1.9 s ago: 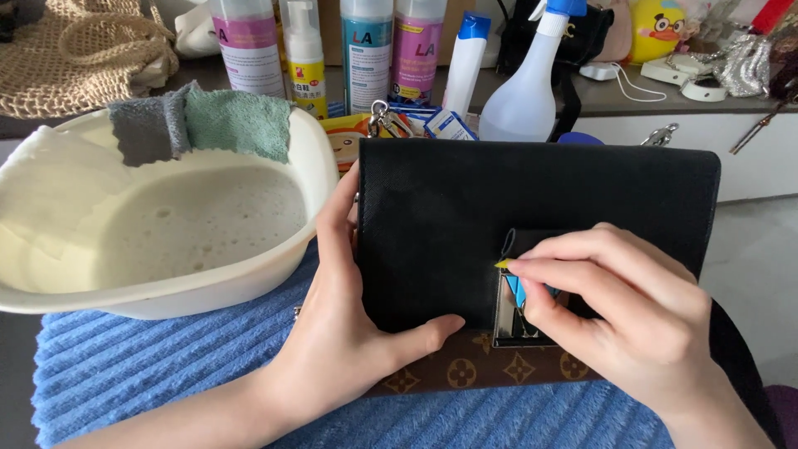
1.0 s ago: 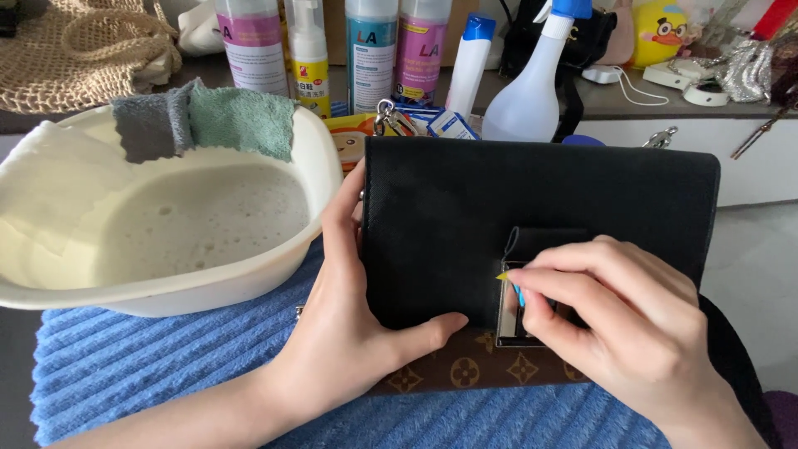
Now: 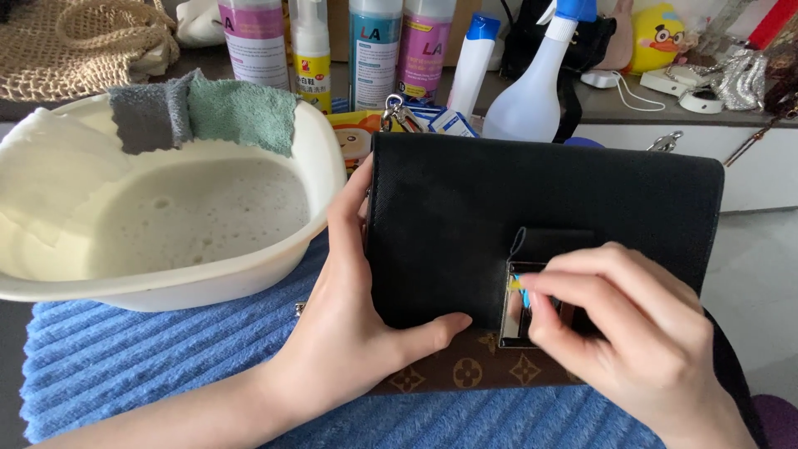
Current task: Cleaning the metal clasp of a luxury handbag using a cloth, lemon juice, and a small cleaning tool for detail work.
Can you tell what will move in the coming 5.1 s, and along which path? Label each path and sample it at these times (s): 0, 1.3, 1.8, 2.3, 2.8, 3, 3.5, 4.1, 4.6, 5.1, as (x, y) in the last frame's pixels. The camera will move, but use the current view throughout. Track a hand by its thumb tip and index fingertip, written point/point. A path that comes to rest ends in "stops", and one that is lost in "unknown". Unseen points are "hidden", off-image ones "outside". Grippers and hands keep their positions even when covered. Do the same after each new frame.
small yellow cleaning tool: (515, 284) (505, 297) (502, 285) (504, 280) hidden hidden hidden (498, 309) (498, 313) (501, 320)
right hand: (530, 281)/(532, 285) (529, 286)/(519, 290) (528, 282)/(516, 282) (536, 269)/(510, 267) (534, 279)/(506, 279) (523, 285)/(505, 280) (515, 302)/(503, 286) (523, 301)/(506, 294) (535, 298)/(507, 296) (531, 314)/(504, 306)

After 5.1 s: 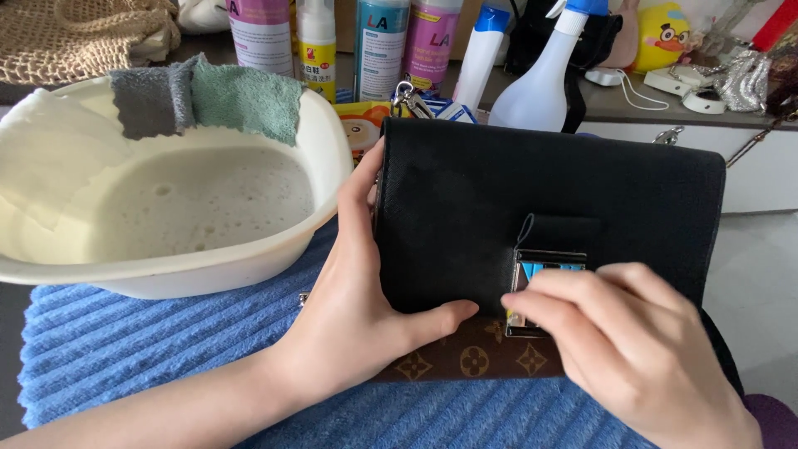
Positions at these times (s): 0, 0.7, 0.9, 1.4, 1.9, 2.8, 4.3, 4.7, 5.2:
small yellow cleaning tool: (509, 313) (504, 326) (509, 321) (512, 321) (523, 295) (518, 311) (539, 276) (541, 290) (527, 276)
right hand: (539, 307)/(512, 299) (532, 323)/(512, 310) (530, 328)/(519, 313) (534, 331)/(524, 315) (537, 307)/(540, 295) (535, 322)/(536, 319) (560, 277)/(557, 281) (540, 284)/(532, 273) (546, 277)/(534, 271)

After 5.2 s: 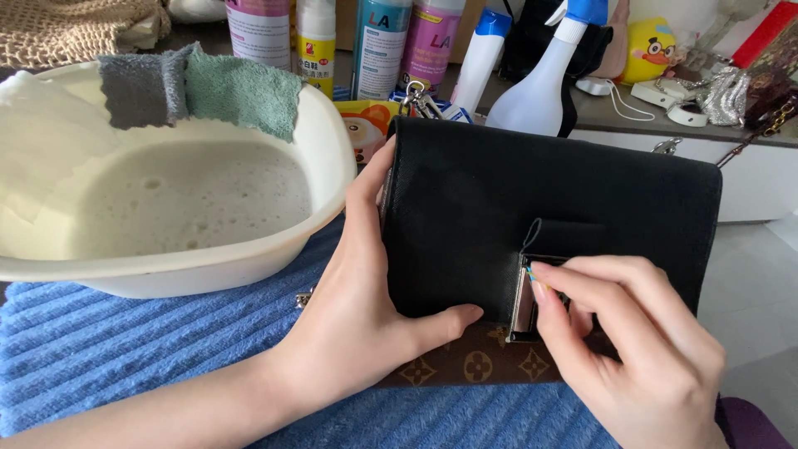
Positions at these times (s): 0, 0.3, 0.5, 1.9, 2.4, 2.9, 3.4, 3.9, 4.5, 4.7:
small yellow cleaning tool: (531, 274) (536, 280) (535, 277) (556, 294) (563, 261) (558, 277) (552, 275) (558, 273) (543, 275) (557, 277)
black and brown monogram handbag: (546, 249) (546, 248) (544, 247) (547, 243) (549, 246) (563, 250) (569, 249) (563, 245) (562, 248) (556, 247)
right hand: (550, 276)/(539, 270) (545, 279)/(551, 295) (544, 278)/(552, 297) (549, 278)/(542, 291) (572, 263)/(567, 263) (574, 268)/(566, 269) (572, 267)/(557, 274) (582, 281)/(575, 283) (587, 282)/(559, 279) (580, 290)/(571, 288)

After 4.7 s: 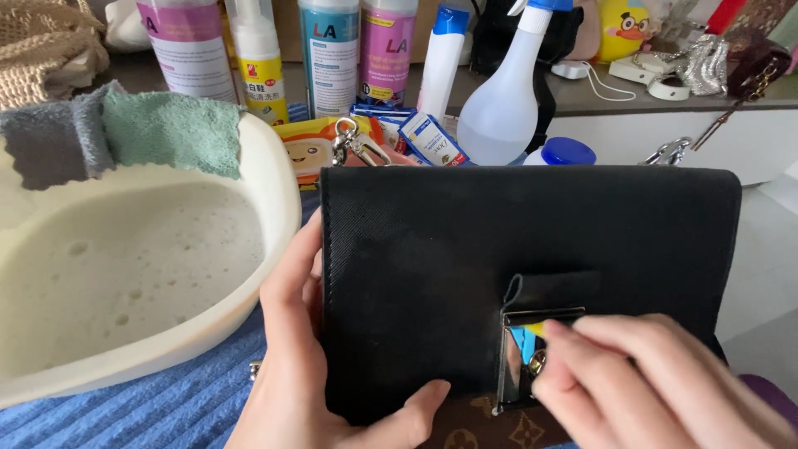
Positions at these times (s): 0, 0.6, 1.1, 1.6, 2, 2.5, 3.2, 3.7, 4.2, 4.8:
small yellow cleaning tool: (535, 328) (561, 326) (567, 331) (549, 329) (519, 330) (563, 317) (580, 324) (525, 329) (528, 341) (531, 369)
black and brown monogram handbag: (526, 304) (527, 307) (528, 313) (529, 319) (529, 325) (529, 313) stops
left hand: (439, 387)/(320, 211) (440, 389)/(321, 211) (439, 396)/(320, 214) (441, 400)/(322, 215) (442, 406)/(327, 215) (444, 398)/(326, 213) stops
right hand: (562, 343)/(552, 341) (602, 341)/(594, 347) (586, 348)/(609, 373) (586, 336)/(574, 342) (547, 338)/(546, 348) (590, 340)/(605, 361) (606, 336)/(606, 344) (552, 337)/(544, 347) (555, 343)/(559, 362) (545, 386)/(553, 398)

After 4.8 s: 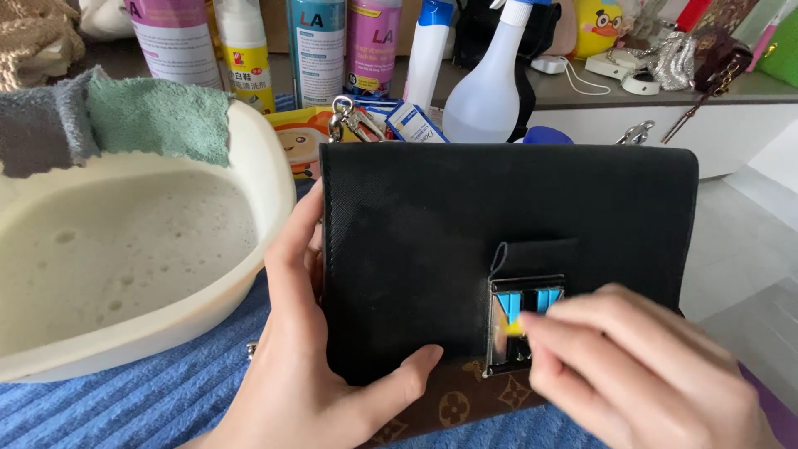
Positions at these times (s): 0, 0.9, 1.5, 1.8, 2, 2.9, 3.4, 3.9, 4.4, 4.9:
small yellow cleaning tool: (514, 328) (536, 317) (533, 316) (529, 315) (534, 316) (530, 316) (528, 316) (536, 315) stops
right hand: (527, 342)/(534, 353) (557, 324)/(553, 330) (565, 323)/(554, 332) (548, 326)/(550, 335) (551, 338)/(552, 334) (550, 338)/(541, 330) (556, 331)/(543, 324) (555, 331)/(557, 318) (559, 336)/(560, 328) (555, 329)/(555, 330)

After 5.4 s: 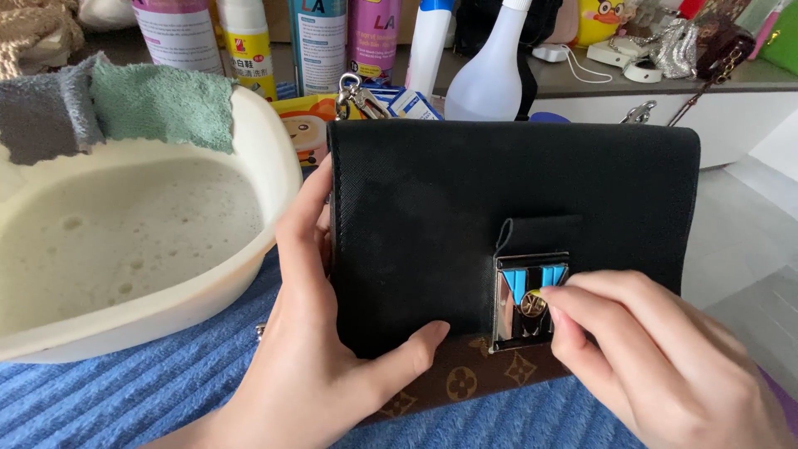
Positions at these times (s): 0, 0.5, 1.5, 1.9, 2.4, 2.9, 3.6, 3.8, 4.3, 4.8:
small yellow cleaning tool: (535, 293) (532, 295) (533, 295) (533, 292) (543, 297) (541, 307) (541, 299) (542, 301) (547, 305) (549, 304)
right hand: (556, 319)/(554, 309) (579, 315)/(549, 293) (571, 312)/(551, 291) (573, 320)/(552, 291) (566, 313)/(565, 308) (561, 329)/(562, 319) (563, 321)/(562, 308) (561, 331)/(561, 309) (558, 356)/(558, 325) outside/(558, 322)

